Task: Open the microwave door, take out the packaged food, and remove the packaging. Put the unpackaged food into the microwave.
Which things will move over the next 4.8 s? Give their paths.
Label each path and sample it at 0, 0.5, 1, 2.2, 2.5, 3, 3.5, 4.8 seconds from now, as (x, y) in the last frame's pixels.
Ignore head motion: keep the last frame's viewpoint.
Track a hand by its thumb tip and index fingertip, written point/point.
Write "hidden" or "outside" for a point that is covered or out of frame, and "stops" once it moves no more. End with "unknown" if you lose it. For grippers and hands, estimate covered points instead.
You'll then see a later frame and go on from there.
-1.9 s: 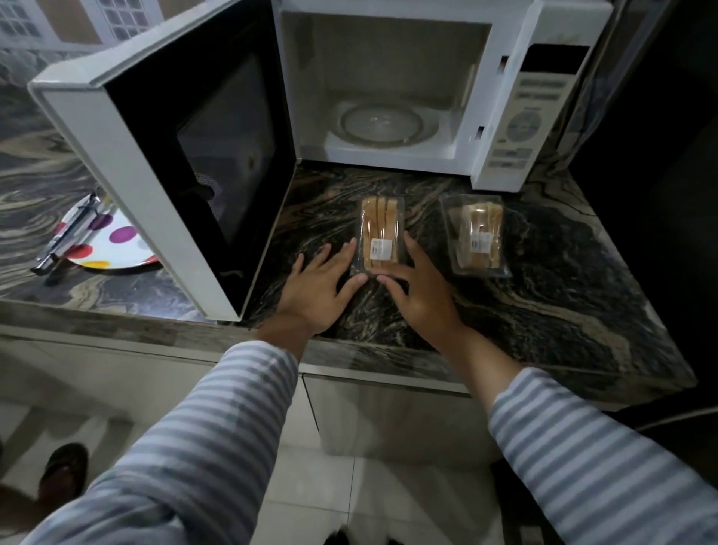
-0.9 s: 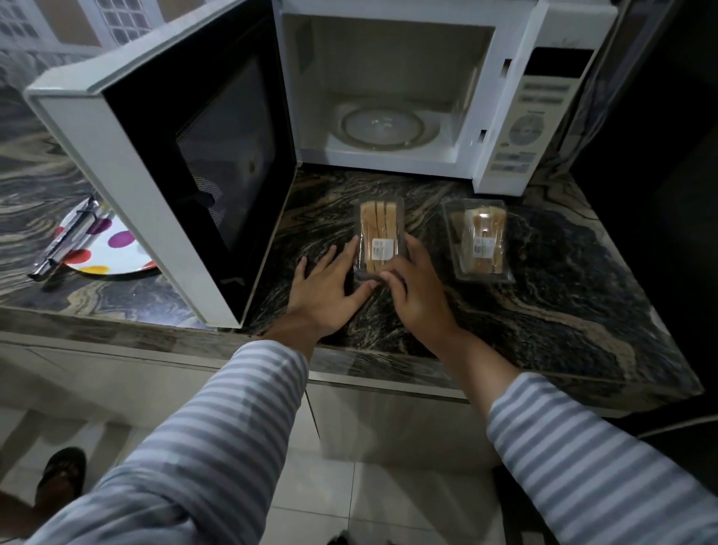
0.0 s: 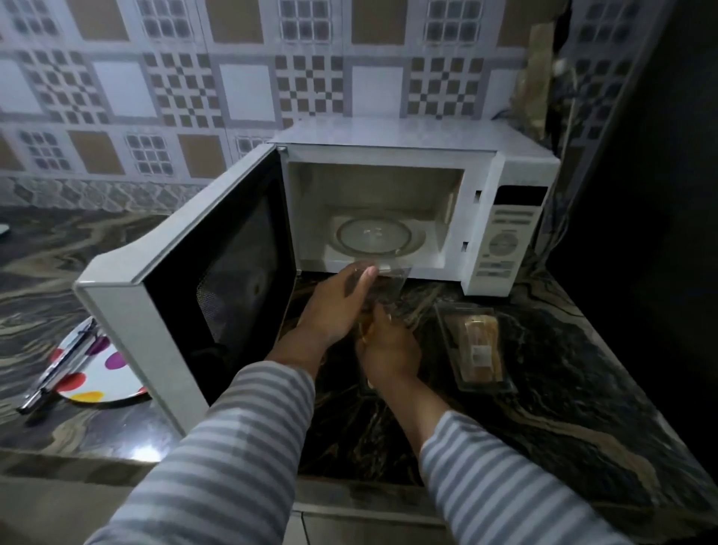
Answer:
sandwich: (366, 331) (398, 349) (460, 374) (365, 228) (357, 224) (361, 223) stops
clear plastic sandwich box: (376, 309) (382, 324) (389, 324) stops
left hand: (375, 267)/(380, 267) (383, 275)/(381, 267) (385, 350)/(382, 315) (355, 302)/(349, 281) (354, 302)/(349, 281) (350, 297)/(344, 285) (411, 315)/(406, 298) (484, 386)/(456, 337)
right hand: (359, 330)/(366, 311) (390, 330)/(397, 307) (452, 358)/(462, 328) (355, 217)/(365, 204) (351, 217)/(360, 201) (364, 222)/(372, 221) (455, 313)/(449, 301) (490, 383)/(481, 387)

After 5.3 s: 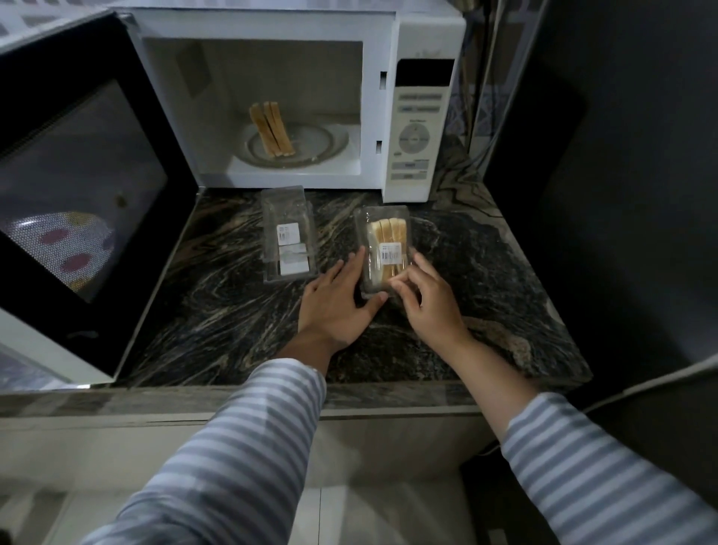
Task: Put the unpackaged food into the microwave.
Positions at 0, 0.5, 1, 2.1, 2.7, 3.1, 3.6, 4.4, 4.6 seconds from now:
sandwich: (388, 245) (392, 246) (380, 233) (462, 240) (338, 145) (318, 138) (302, 128) stops
clear plastic sandwich box: (386, 249) (391, 235) (386, 215) (394, 242) stops
left hand: (385, 288)/(364, 239) (382, 196)/(372, 176) (379, 173)/(380, 170) (386, 274)/(386, 260) (246, 219)/(239, 196) (255, 225)/(256, 207) (249, 219)/(256, 195) (242, 200)/(247, 196) (267, 240)/(262, 229)
right hand: (395, 282)/(392, 288) (380, 239)/(395, 211) (381, 221)/(381, 212) (460, 219)/(460, 188) (332, 131)/(332, 111) (304, 122)/(319, 113) (298, 114)/(301, 107) (285, 178)/(306, 165) (298, 241)/(307, 230)

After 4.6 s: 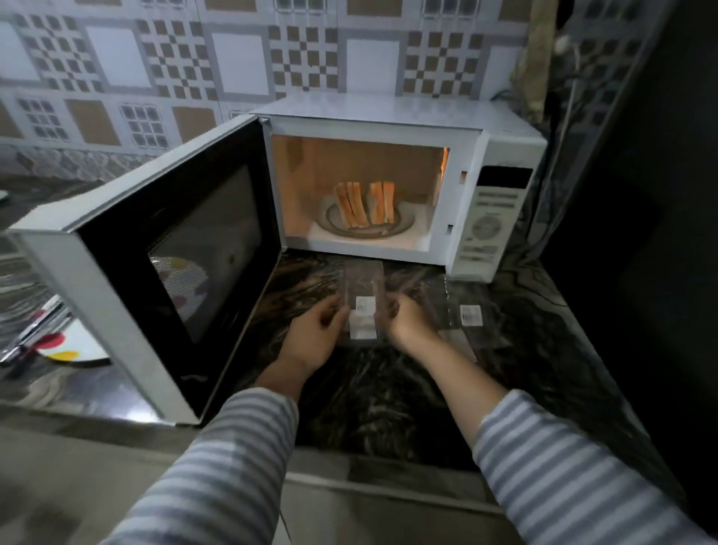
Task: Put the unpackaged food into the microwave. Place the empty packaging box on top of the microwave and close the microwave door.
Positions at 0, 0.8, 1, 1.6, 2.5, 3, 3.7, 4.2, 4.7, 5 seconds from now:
clear plastic sandwich box: (363, 306) (359, 345) (361, 345) (361, 344) (361, 344) (361, 344) (373, 337) (370, 293) (359, 95) (366, 63)
clear plastic sandwich box: (462, 320) (462, 320) (462, 320) (463, 326) (456, 348) (457, 353) (455, 347) (462, 289) (450, 102) (440, 66)
left hand: (347, 307)/(340, 295) (343, 386)/(337, 348) (348, 378)/(341, 348) (444, 330)/(435, 305) (449, 388)/(445, 365) (453, 391)/(439, 361) (395, 348)/(359, 296) (394, 298)/(356, 242) (389, 104)/(338, 28) (390, 62)/(349, 9)
right hand: (372, 311)/(379, 300) (383, 384)/(380, 357) (380, 373)/(385, 346) (482, 310)/(489, 297) (483, 398)/(481, 367) (485, 402)/(485, 370) (435, 344)/(500, 326) (440, 284)/(507, 243) (429, 92)/(493, 32) (424, 50)/(470, 11)

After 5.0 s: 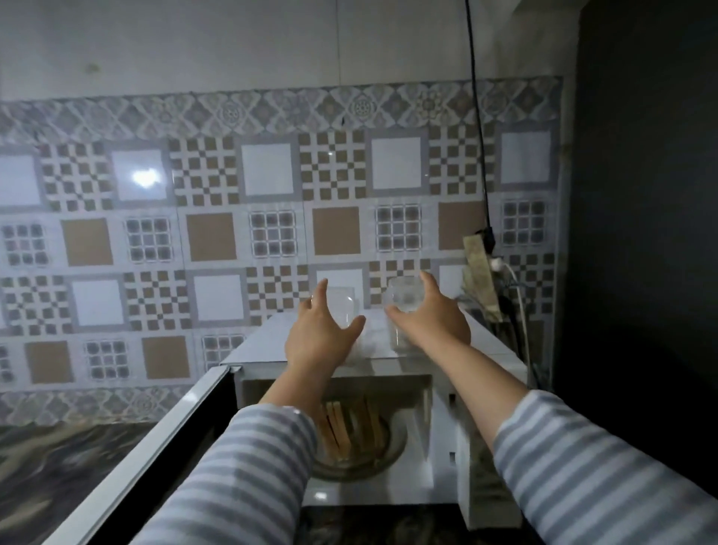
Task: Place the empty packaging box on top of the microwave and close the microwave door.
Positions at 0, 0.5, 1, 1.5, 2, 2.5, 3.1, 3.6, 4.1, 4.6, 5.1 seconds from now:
microwave door: (174, 483) (174, 483) (174, 483) (174, 483) (174, 483) (174, 483) outside (271, 544) (322, 469) (325, 452) (322, 441)
left hand: (361, 313)/(320, 275) (362, 309)/(325, 281) (359, 321)/(328, 297) outside unknown
right hand: (390, 301)/(422, 268) (382, 305)/(409, 279) (408, 337)/(424, 309) outside unknown

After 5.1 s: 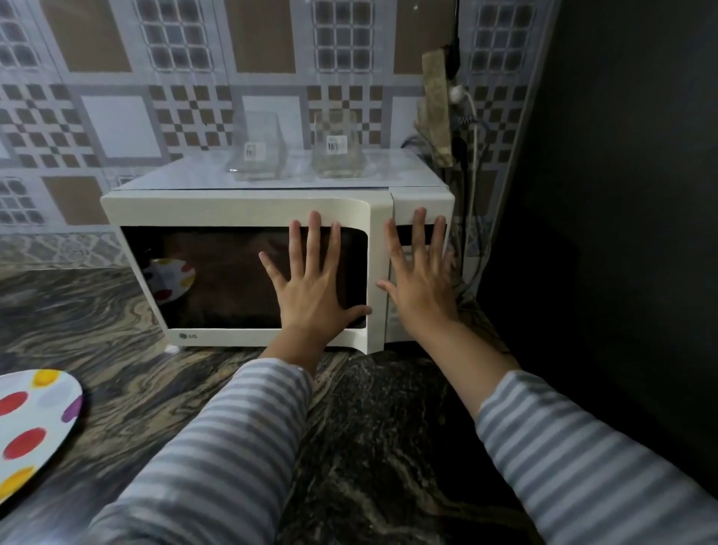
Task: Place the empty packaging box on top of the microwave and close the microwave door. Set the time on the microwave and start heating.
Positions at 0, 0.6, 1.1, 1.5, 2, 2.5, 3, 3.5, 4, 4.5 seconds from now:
left hand: (374, 309)/(331, 221) (377, 301)/(330, 219) (377, 378)/(346, 325) (373, 385)/(351, 349) stops
right hand: (376, 283)/(391, 218) (380, 287)/(393, 225) (400, 360)/(415, 313) (404, 352)/(414, 307) (401, 340)/(416, 295) (404, 326)/(416, 282) (397, 359)/(408, 319) (392, 386)/(398, 358) stops

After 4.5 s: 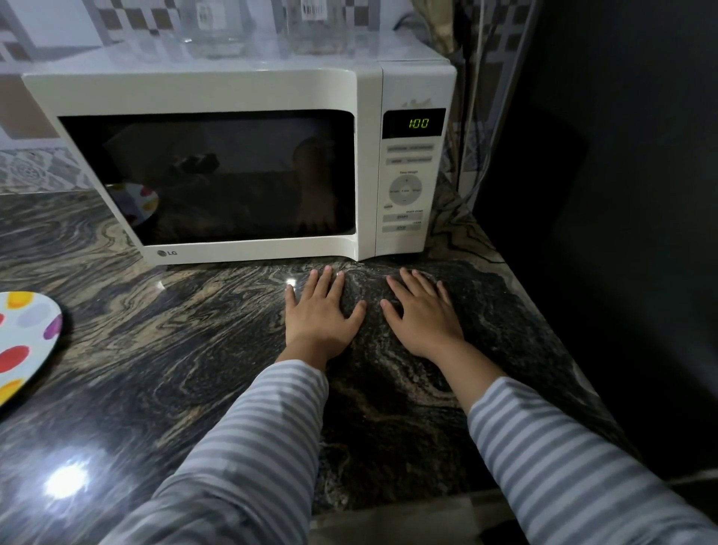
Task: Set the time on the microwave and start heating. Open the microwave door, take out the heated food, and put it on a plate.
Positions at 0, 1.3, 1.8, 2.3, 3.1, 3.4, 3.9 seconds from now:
left hand: (362, 299)/(340, 265) (363, 300)/(340, 262) (368, 200)/(337, 117) (375, 196)/(358, 106) (371, 215)/(362, 125) (306, 139)/(261, 44) (309, 173)/(248, 54)
right hand: (383, 298)/(389, 271) (393, 256)/(410, 209) (388, 159)/(408, 71) (387, 154)/(394, 45) (394, 152)/(391, 53) (376, 129)/(392, 15) (359, 124)/(357, 55)

